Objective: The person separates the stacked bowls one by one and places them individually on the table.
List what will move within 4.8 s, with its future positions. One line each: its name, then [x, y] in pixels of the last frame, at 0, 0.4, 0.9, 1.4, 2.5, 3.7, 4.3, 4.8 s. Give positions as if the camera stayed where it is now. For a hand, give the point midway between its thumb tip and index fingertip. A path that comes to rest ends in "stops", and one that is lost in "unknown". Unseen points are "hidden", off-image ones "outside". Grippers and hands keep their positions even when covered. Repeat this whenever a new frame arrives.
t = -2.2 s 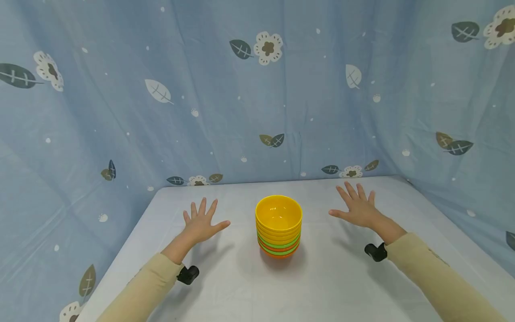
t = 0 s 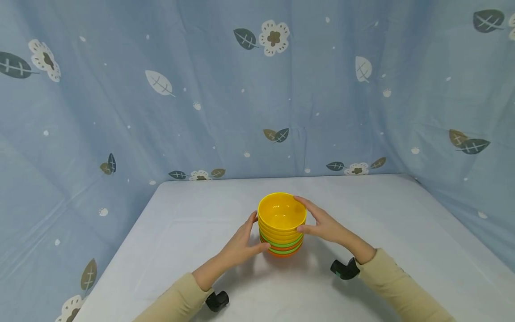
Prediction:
yellow plastic bowl: [282, 212] [282, 212] [282, 211] [283, 212] [295, 192] [330, 174] [344, 172] [354, 174]

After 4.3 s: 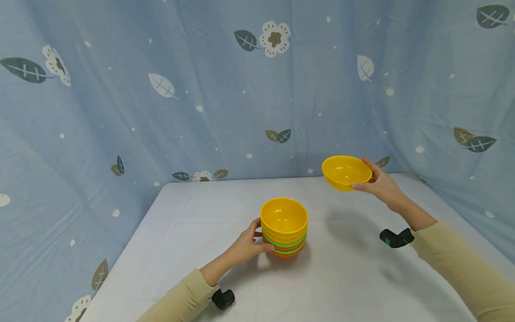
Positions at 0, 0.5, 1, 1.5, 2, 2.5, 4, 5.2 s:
yellow plastic bowl: [347, 172] [356, 173] [362, 178] [367, 183] [371, 188] [375, 193] stops
right hand: [359, 171] [369, 172] [375, 177] [379, 183] [384, 188] [388, 192] [389, 199] [394, 200]

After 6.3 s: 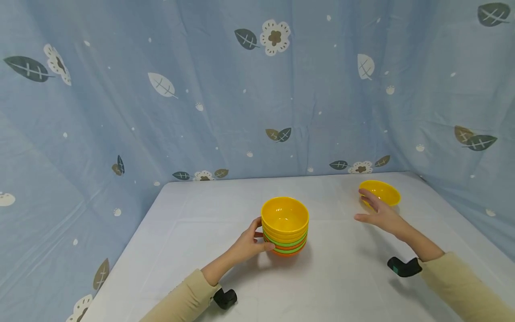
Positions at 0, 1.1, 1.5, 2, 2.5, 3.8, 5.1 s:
yellow plastic bowl: [285, 216] [285, 216] [285, 216] [285, 215] [285, 215] [292, 195] [305, 181]
right hand: [359, 203] [307, 215] [299, 215] [293, 214] [293, 213] [300, 193] [315, 179]

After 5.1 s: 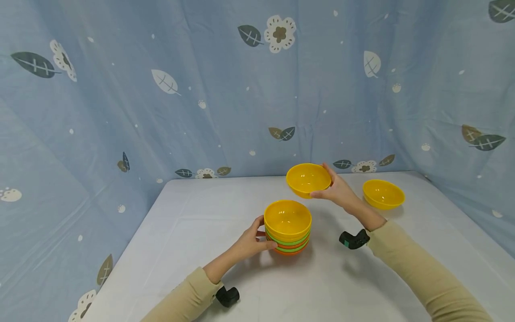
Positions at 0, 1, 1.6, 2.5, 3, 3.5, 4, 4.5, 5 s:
yellow plastic bowl: [308, 180] [318, 188] [320, 193] stops
right hand: [318, 177] [326, 185] [327, 190] [328, 194] unknown

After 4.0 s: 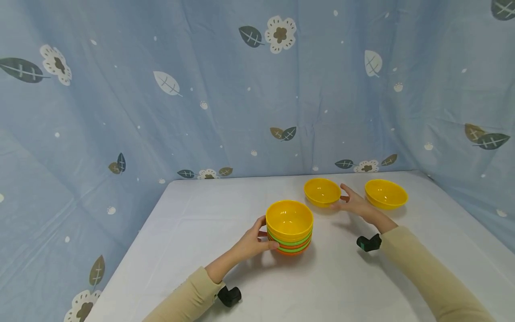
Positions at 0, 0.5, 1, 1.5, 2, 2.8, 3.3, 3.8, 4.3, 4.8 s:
yellow plastic bowl: [290, 218] [290, 218] [290, 218] [290, 218] [290, 218] [290, 218] [290, 218] [289, 217] [288, 211] [280, 200]
left hand: [274, 230] [274, 231] [274, 230] [273, 228] [272, 224] [276, 216] [279, 216] [281, 216] [278, 209] [270, 199]
right hand: [336, 196] [337, 200] [327, 210] [319, 217] [310, 225] [302, 228] stops

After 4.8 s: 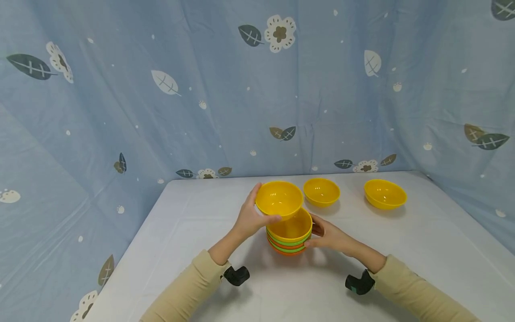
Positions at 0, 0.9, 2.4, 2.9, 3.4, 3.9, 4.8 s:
yellow plastic bowl: [279, 199] [261, 184] [249, 185] [248, 189] [247, 193] stops
left hand: [270, 198] [252, 184] [241, 184] [240, 187] [240, 190] unknown

